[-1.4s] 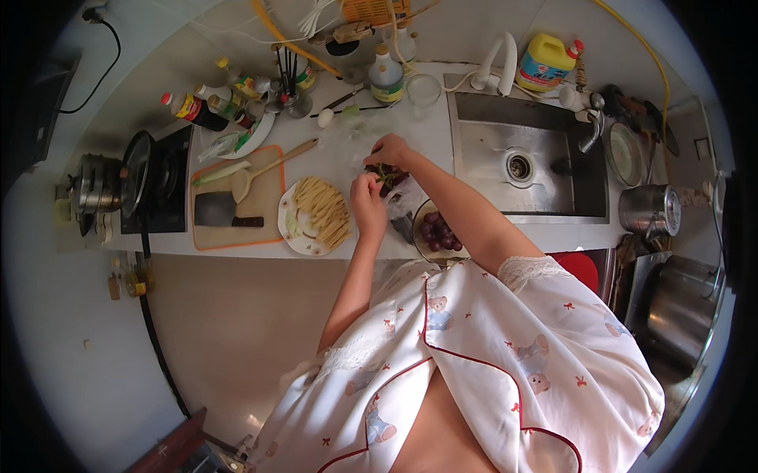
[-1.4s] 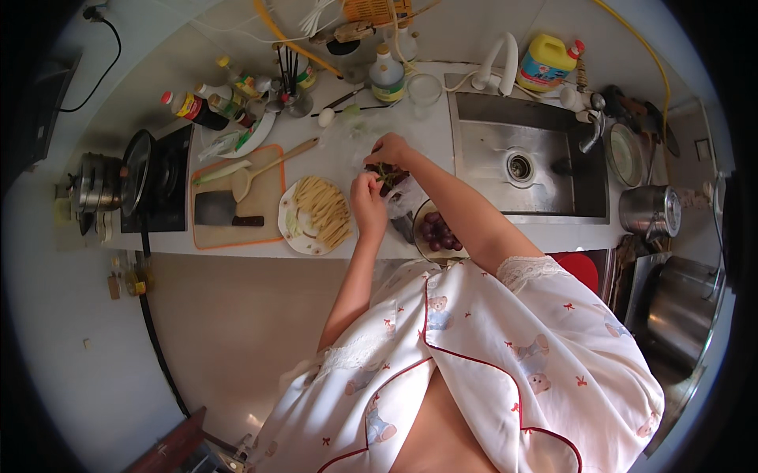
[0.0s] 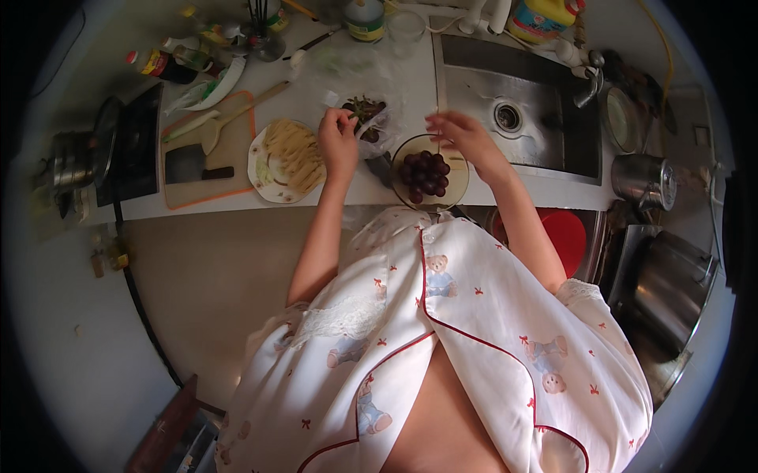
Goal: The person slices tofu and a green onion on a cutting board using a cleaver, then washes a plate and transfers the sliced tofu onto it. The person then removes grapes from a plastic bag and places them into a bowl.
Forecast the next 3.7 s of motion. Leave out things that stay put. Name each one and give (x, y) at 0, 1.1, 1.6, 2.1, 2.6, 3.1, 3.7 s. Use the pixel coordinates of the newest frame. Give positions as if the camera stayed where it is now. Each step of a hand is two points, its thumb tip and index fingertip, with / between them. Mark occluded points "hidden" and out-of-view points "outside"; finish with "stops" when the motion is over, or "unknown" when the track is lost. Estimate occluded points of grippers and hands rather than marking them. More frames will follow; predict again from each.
bunch of dark grapes on green stem: (365, 116) (356, 94) (362, 98) (361, 93) (352, 88) (344, 89) (340, 93)
single dark grape: hidden hidden hidden (392, 95) (428, 162) hidden hidden
single dark grape: hidden (368, 128) (368, 128) (368, 128) (368, 128) (368, 128) (369, 110)
left hand: (353, 118)/(345, 123) (351, 93)/(336, 101) (352, 94)/(333, 99) (341, 84)/(325, 90) (340, 79)/(323, 86) (327, 79)/(316, 85) (329, 87)/(318, 93)
right hand: (436, 120)/(426, 121) (353, 93)/(359, 80) (367, 80)/(362, 79) (384, 71)/(374, 78) (422, 173)/(416, 166) (379, 119)/(380, 117) (366, 126)/(372, 105)

